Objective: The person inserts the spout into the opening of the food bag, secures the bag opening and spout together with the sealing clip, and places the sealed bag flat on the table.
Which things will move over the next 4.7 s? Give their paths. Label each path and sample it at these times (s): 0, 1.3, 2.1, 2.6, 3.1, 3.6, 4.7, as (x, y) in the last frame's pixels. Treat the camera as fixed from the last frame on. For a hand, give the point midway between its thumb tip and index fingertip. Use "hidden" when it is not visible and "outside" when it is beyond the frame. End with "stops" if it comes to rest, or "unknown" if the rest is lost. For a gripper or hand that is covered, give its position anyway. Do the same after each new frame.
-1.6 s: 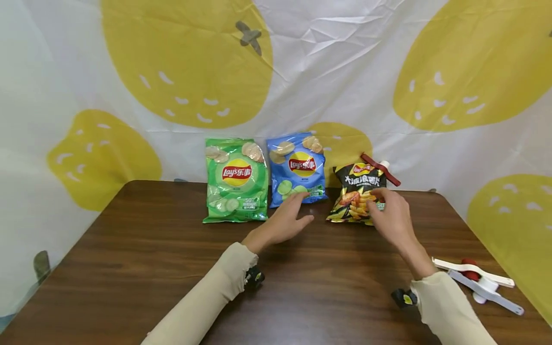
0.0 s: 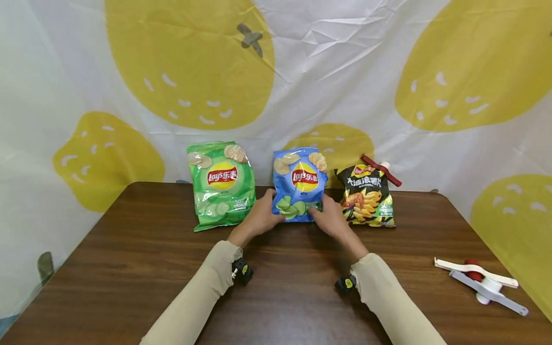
blue Lay's chip bag: (300, 184) (312, 219) (312, 240) (316, 244) stops
gray sealing clip: (488, 292) (488, 292) (488, 292) (488, 292) (488, 292) (480, 287) (475, 292)
left hand: (285, 203) (290, 237) (292, 260) stops
right hand: (313, 200) (330, 242) (335, 261) (377, 255) (449, 256) (463, 268) (456, 279)

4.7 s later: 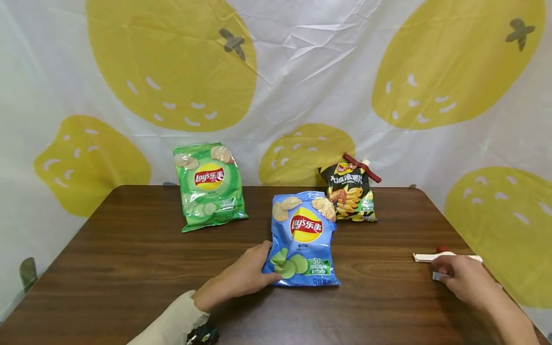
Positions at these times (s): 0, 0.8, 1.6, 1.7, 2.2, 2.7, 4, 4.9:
gray sealing clip: (443, 277) (360, 247) (306, 247) (295, 232) (305, 228) (307, 229) (313, 234) (313, 238)
white capped spout: hidden (370, 258) (314, 251) (308, 238) (321, 229) (316, 233) (325, 228) (327, 230)
left hand: (283, 256) (307, 231) (300, 223) (294, 216) (306, 225) (305, 226) (308, 237) (308, 232)
right hand: (429, 267) (351, 242) (304, 231) (304, 237) (311, 228) (309, 228) (319, 226) (324, 229)

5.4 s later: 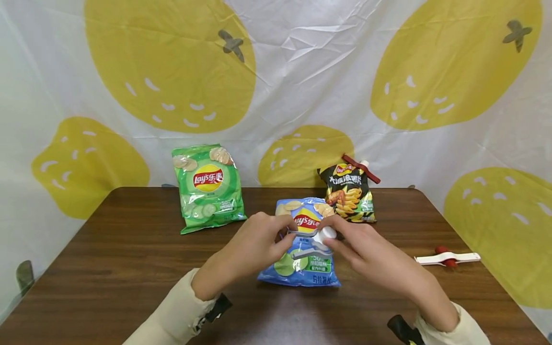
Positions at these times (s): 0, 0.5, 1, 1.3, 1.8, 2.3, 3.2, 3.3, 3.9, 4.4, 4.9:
blue Lay's chip bag: (301, 244) (301, 244) (301, 244) (301, 244) (301, 244) (301, 244) (296, 238) (296, 238) (293, 207) (283, 211) (282, 220)
gray sealing clip: (310, 249) (312, 245) (313, 281) (311, 294) (310, 297) (303, 290) stops
white capped spout: (324, 237) (326, 223) (328, 226) (331, 227) (331, 226) (333, 227) (323, 225) (323, 226) (313, 218) (310, 221) (337, 193)
left hand: (298, 232) (297, 231) (290, 263) (291, 274) (287, 278) (281, 273) (275, 213) (275, 216) (270, 192) (271, 195) (263, 199)
right hand: (321, 233) (330, 216) (332, 220) (335, 220) (334, 220) (334, 221) (325, 217) (324, 219) (319, 211) (317, 213) (338, 190)

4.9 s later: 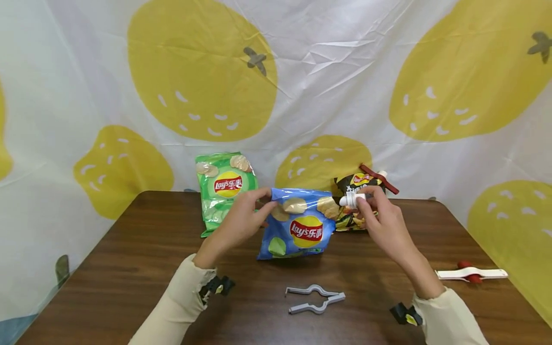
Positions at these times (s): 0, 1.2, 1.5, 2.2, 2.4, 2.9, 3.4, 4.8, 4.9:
blue Lay's chip bag: (299, 223) (281, 231) (281, 233) (285, 235) (285, 235) (282, 240) (283, 242) (289, 244) (289, 242)
white capped spout: (354, 199) (315, 226) (315, 225) (315, 222) (316, 223) (316, 226) (316, 229) (324, 223) (323, 223)
left hand: (280, 204) (301, 221) (301, 222) (301, 217) (303, 217) (306, 220) (308, 222) (316, 221) (317, 222)
right hand: (355, 196) (316, 223) (310, 224) (311, 222) (312, 222) (311, 223) (307, 226) (316, 217) (316, 219)

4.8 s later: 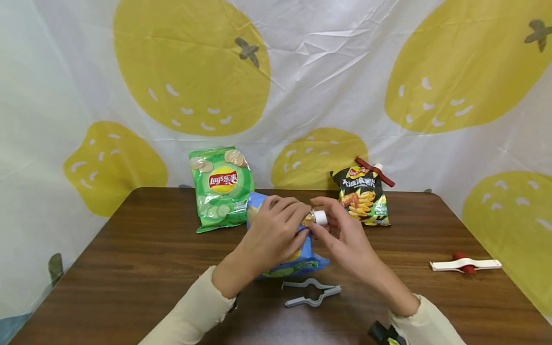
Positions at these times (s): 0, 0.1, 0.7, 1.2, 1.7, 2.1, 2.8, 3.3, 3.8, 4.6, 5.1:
blue Lay's chip bag: (283, 239) (283, 237) (276, 238) (268, 234) (269, 236) (272, 237) (280, 242) (280, 246) (278, 250) (279, 247) (285, 255)
gray sealing clip: (312, 292) (312, 292) (312, 292) (311, 289) (333, 271) (328, 235) (295, 216) (298, 211) (297, 212) (300, 210) (303, 210)
white capped spout: (319, 218) (319, 218) (308, 214) (299, 210) (300, 211) (301, 210) (307, 215) (309, 219) (309, 220) (311, 218) (317, 218)
left hand: (311, 216) (312, 216) (310, 213) (299, 208) (300, 209) (298, 209) (302, 211) (304, 210) (301, 210) (304, 213) (307, 217)
right hand: (311, 212) (311, 214) (328, 228) (319, 294) (336, 278) (330, 247) (306, 232) (310, 217) (308, 216) (309, 214) (314, 214)

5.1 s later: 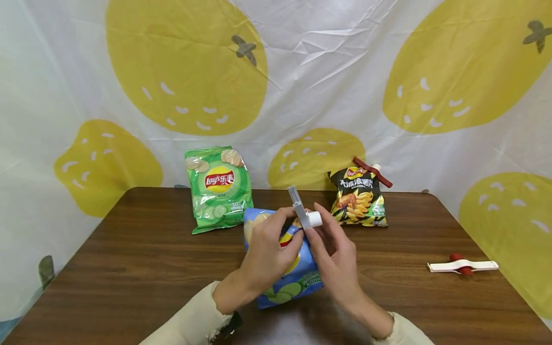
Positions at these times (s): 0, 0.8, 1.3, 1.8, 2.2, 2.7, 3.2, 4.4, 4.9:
blue Lay's chip bag: (282, 258) (282, 261) (271, 257) (269, 262) (270, 264) (270, 264) (273, 263) (286, 264) (289, 249)
gray sealing clip: (300, 212) (298, 214) (294, 215) (297, 223) (298, 227) (298, 227) (303, 226) (322, 236) (321, 222)
white capped spout: (314, 219) (311, 219) (307, 221) (311, 231) (312, 235) (311, 235) (315, 233) (330, 237) (330, 224)
left hand: (304, 219) (294, 219) (296, 211) (301, 222) (301, 226) (301, 225) (261, 217) (267, 255) (267, 239)
right hand: (312, 215) (310, 215) (307, 216) (301, 226) (300, 231) (299, 229) (303, 226) (316, 263) (315, 252)

